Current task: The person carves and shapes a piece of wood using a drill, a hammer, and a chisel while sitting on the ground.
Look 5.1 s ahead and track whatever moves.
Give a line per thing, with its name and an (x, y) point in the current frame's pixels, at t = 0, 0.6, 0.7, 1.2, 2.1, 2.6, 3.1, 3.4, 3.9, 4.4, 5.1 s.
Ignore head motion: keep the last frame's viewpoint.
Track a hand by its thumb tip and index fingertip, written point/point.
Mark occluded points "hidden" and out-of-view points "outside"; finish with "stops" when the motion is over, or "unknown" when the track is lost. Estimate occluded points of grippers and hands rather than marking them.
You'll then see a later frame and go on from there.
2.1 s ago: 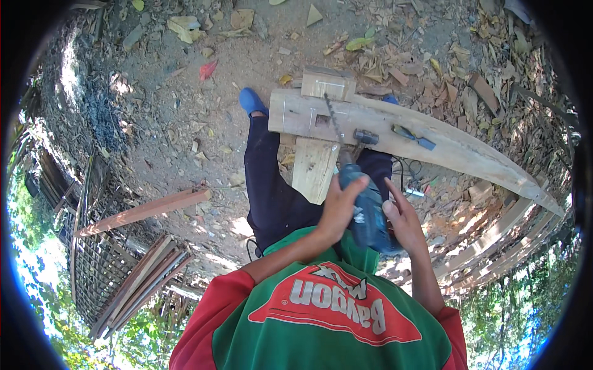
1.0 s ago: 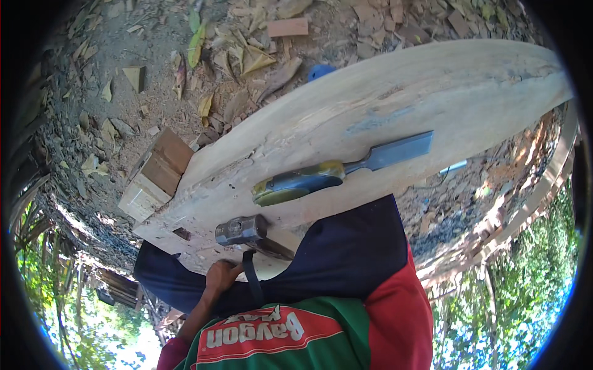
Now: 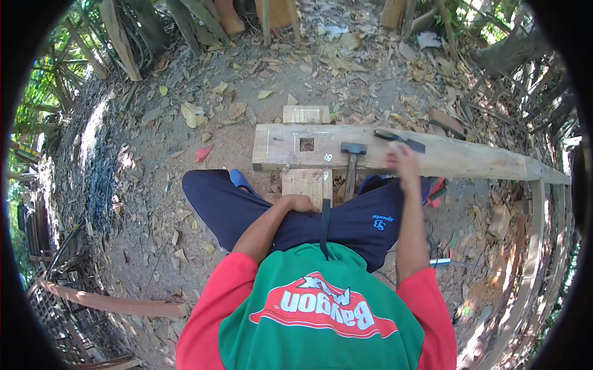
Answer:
wide chisel with yellow-green and black handle: (399, 141) (399, 141) (399, 141) (399, 141) (405, 142) (383, 110) (340, 151) (337, 161) (347, 159) (347, 152) (308, 129)
left hand: (311, 205)/(308, 206) (306, 174)/(304, 177) (322, 175)/(315, 166) (353, 194)/(350, 163) (346, 205)/(344, 192) (303, 181)/(302, 181) (294, 196)/(292, 194) (295, 197)/(290, 195) (308, 205)/(302, 201) (308, 179)/(307, 181) (316, 181)/(315, 185)
right hand: (402, 147)/(399, 147) (350, 171)/(358, 174) (352, 170)/(360, 174) (352, 177)/(356, 181) (395, 143)/(398, 134) (395, 114)/(396, 105) (343, 153)/(345, 143) (333, 165)/(337, 155) (348, 165)/(354, 154) (356, 155)/(358, 149) (312, 130)/(317, 122)

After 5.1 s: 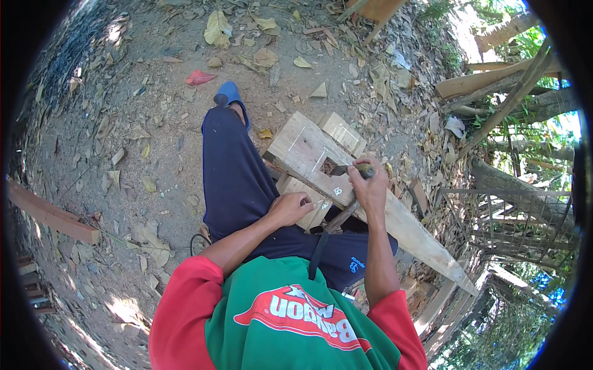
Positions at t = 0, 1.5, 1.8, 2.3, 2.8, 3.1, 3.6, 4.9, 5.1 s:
wide chisel with yellow-green and black handle: (353, 170) (351, 182) (369, 178) (356, 182) (358, 179) (361, 180) (357, 180) (367, 180) (366, 182)
left hand: (314, 207)/(307, 205) (302, 203)/(293, 199) (300, 203)/(292, 199) (300, 202)/(292, 198) (298, 201)/(290, 199) (293, 201)/(286, 202) (292, 198)/(285, 202) (296, 196)/(290, 199) (297, 195)/(290, 198)
right hand: (352, 168)/(359, 163) (361, 182)/(358, 178) (383, 190)/(377, 184) (357, 175)/(356, 176) (367, 176)/(363, 176) (357, 177)/(357, 177) (361, 181)/(356, 179) (380, 189)/(373, 184) (372, 181)/(367, 177)

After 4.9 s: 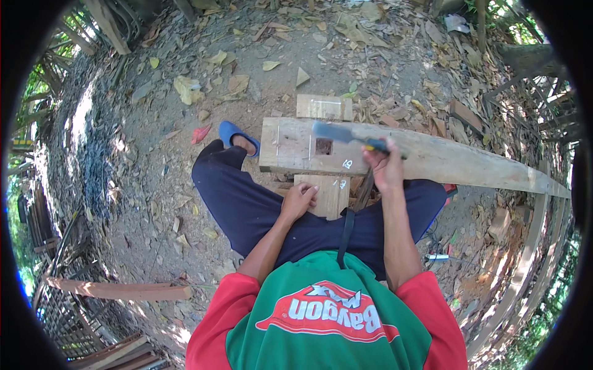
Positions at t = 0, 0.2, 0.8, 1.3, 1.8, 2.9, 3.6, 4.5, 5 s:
wide chisel with yellow-green and black handle: (359, 140) (354, 143) (365, 138) (368, 132) (347, 146) (345, 147) (347, 144) (347, 145) (370, 163)
right hand: (386, 138)/(379, 136) (368, 136)/(365, 134) (388, 134)/(382, 134) (396, 128)/(383, 130) (355, 139)/(354, 142) (348, 140)/(351, 141) (355, 133)/(356, 139) (364, 132)/(359, 137) (404, 161)/(392, 161)

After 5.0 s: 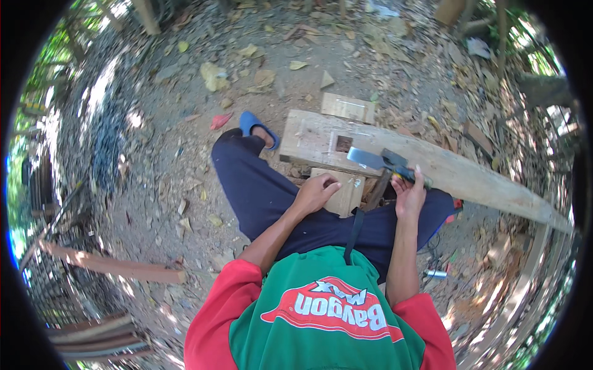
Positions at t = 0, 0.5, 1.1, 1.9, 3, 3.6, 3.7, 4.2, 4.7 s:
wide chisel with yellow-green and black handle: (389, 166) (365, 179) (361, 182) (324, 183) (342, 137) (351, 136) (354, 139) (359, 140) (355, 144)
steel hammer with wooden handle: (389, 168) (389, 168) (389, 168) (389, 168) (391, 170) (506, 154) (457, 147) (479, 127) (379, 157)
left hand: (338, 185)/(335, 181) (212, 173)/(215, 170) (198, 249)/(187, 246) (333, 193)/(333, 172) (362, 145)/(355, 143) (371, 146)/(360, 145) (370, 148)/(360, 145) (372, 151)/(364, 145) (372, 153)/(367, 147)
right hand: (421, 168)/(410, 167) (381, 168)/(379, 165) (376, 170)/(374, 168) (357, 202)/(367, 185) (375, 182)/(378, 184) (465, 154)/(473, 142) (423, 156)/(434, 137) (453, 148)/(460, 145) (373, 172)/(378, 171)

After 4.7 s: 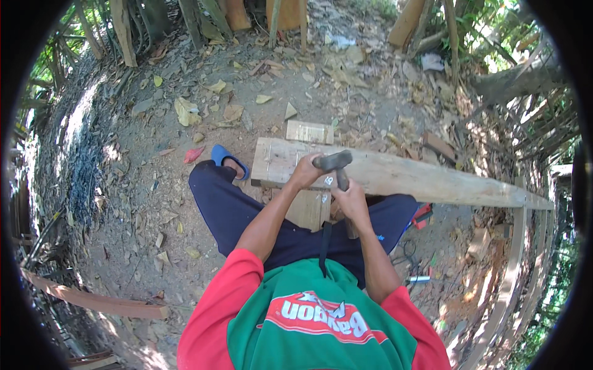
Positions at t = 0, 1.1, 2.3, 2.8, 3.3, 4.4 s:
wide chisel with yellow-green and black handle: (316, 164) (305, 147) (311, 146) (309, 131) (314, 148) (308, 151)
steel hammer with wooden handle: (338, 171) (346, 197) (353, 190) (340, 208) (378, 162) (527, 132)
left hand: (333, 169)/(327, 165) (320, 156)/(312, 155) (323, 147)/(314, 146) (324, 139)/(315, 138) (330, 159)/(320, 157) (322, 159)/(314, 157)
right hand: (335, 185)/(340, 184) (339, 211)/(343, 212) (343, 207)/(344, 207) (335, 222)/(341, 219) (368, 178)/(371, 175) (485, 103)/(490, 108)

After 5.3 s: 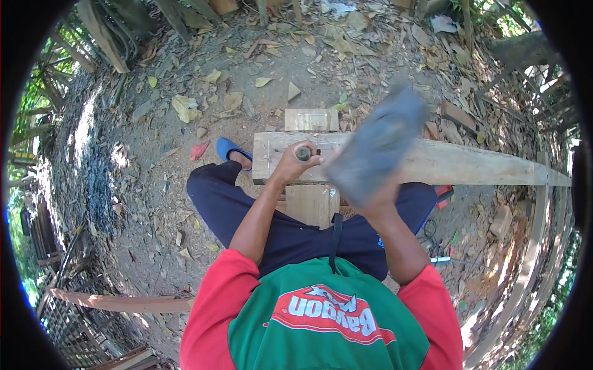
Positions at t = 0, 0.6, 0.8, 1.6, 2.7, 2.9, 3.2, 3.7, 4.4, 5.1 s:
wide chisel with yellow-green and black handle: (304, 154) (309, 150) (311, 151) (318, 154) (318, 154) (318, 154) (318, 154) (318, 154) (318, 144) (264, 130)
steel hammer with wooden handle: (375, 148) (377, 152) (327, 146) (365, 195) (373, 188) (376, 188) (378, 187) (378, 187) (363, 185) (352, 193)
left hand: (322, 159)/(314, 156) (329, 155)/(322, 153) (322, 153)/(320, 143) (257, 180)/(277, 163) (270, 169)/(291, 154) (274, 164)/(294, 154) (277, 155)/(301, 152) (275, 159)/(299, 151) (330, 146)/(321, 137) (274, 121)/(262, 113)
right hand: (331, 163)/(340, 151) (337, 156)/(341, 152) (333, 181)/(340, 175) (357, 205)/(361, 204) (367, 199)/(372, 200) (370, 199)/(376, 200) (372, 198)/(378, 199) (372, 197)/(378, 199) (353, 193)/(357, 196) (342, 201)/(349, 201)

